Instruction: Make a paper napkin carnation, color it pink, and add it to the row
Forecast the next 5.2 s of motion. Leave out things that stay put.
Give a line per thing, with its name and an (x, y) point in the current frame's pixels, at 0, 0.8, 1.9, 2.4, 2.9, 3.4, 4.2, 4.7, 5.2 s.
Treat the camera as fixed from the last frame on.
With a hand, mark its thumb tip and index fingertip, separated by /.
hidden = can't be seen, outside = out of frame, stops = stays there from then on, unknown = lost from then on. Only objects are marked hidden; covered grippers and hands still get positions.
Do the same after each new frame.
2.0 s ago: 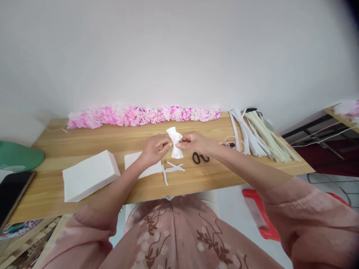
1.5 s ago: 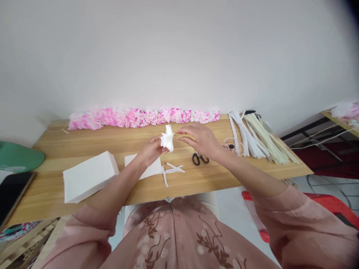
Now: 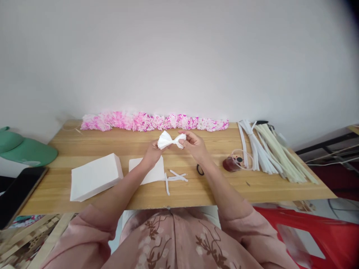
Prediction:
white pleated paper napkin flower: (172, 141) (173, 138) (173, 146) (174, 147) (173, 149) (178, 145) (173, 139) (173, 139) (176, 138)
right hand: (178, 140)/(177, 133) (181, 144)/(178, 136) (177, 146)/(176, 147) (179, 143)/(180, 145) (177, 145)/(180, 145) (180, 141)/(181, 143) (180, 142)/(178, 139) (179, 144)/(178, 138) (176, 145)/(178, 135)

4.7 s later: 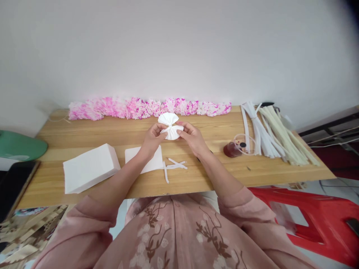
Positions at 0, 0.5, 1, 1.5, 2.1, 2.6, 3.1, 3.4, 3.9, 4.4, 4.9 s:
white pleated paper napkin flower: (170, 126) (174, 124) (174, 123) (176, 123) (175, 122) (175, 122) (171, 125) (171, 126) (175, 133) (179, 129) (176, 129)
left hand: (170, 133)/(165, 130) (169, 130)/(166, 129) (173, 134)/(170, 135) (166, 128)/(164, 130) (170, 130)/(167, 133) (166, 126)/(163, 127) (169, 130)/(167, 131) (167, 129)/(164, 130) (170, 134)/(168, 135) (170, 128)/(171, 130) (163, 125)/(160, 127)
right hand: (177, 131)/(176, 124) (174, 132)/(176, 121) (174, 133)/(175, 121) (176, 131)/(177, 121) (176, 131)/(177, 121) (176, 130)/(177, 121) (175, 131)/(175, 124) (177, 129)/(175, 123) (176, 133)/(176, 119) (179, 128)/(182, 113) (176, 130)/(181, 114)

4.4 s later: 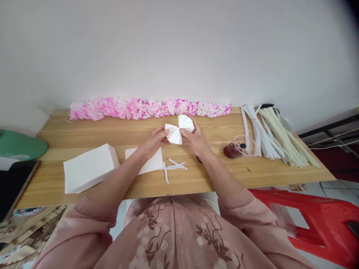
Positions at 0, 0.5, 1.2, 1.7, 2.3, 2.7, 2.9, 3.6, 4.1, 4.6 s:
white pleated paper napkin flower: (179, 129) (176, 130) (176, 129) (177, 127) (178, 125) (171, 129) (171, 130) (178, 130) stops
left hand: (170, 129)/(171, 130) (163, 125)/(160, 127) (166, 129)/(162, 127) (159, 124)/(158, 123) (174, 130)/(172, 127) (169, 129)/(164, 128) (169, 129)/(165, 129) (171, 134)/(173, 132) (177, 138)/(175, 134) (174, 135)/(173, 137)
right hand: (179, 129)/(183, 113) (177, 131)/(181, 115) (176, 132)/(184, 113) (178, 129)/(187, 111) (180, 129)/(185, 111) (184, 126)/(181, 127) (184, 127)/(178, 127) (178, 130)/(178, 133) (182, 127)/(178, 127) (180, 130)/(180, 132)

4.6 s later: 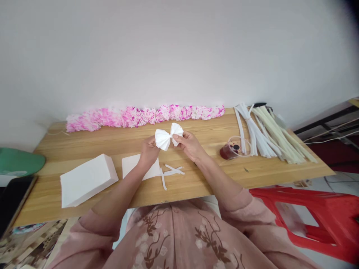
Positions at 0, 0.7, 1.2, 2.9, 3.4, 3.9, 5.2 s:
left hand: (169, 141)/(168, 143) (162, 143)/(161, 148) (169, 139)/(166, 144) (161, 139)/(159, 147) (163, 138)/(164, 142) (164, 140)/(165, 147) (164, 138)/(166, 144)

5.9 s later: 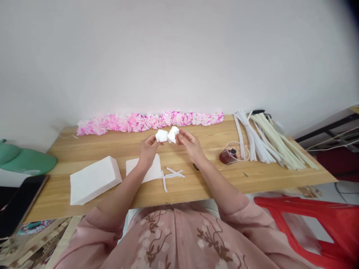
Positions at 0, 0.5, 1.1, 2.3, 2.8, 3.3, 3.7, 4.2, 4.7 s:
white pleated paper napkin flower: (168, 135) (171, 138) (166, 140) (167, 144) stops
left hand: (163, 139)/(164, 140) (163, 141)/(165, 137) (167, 141)/(163, 134) (170, 145)/(166, 145) (167, 143)/(167, 145) (170, 143)/(169, 145) (168, 144)/(167, 146) stops
right hand: (179, 135)/(176, 132) (174, 139)/(173, 132) (174, 140)/(173, 130) (170, 143)/(171, 143) (177, 136)/(174, 138) (172, 142)/(171, 141) stops

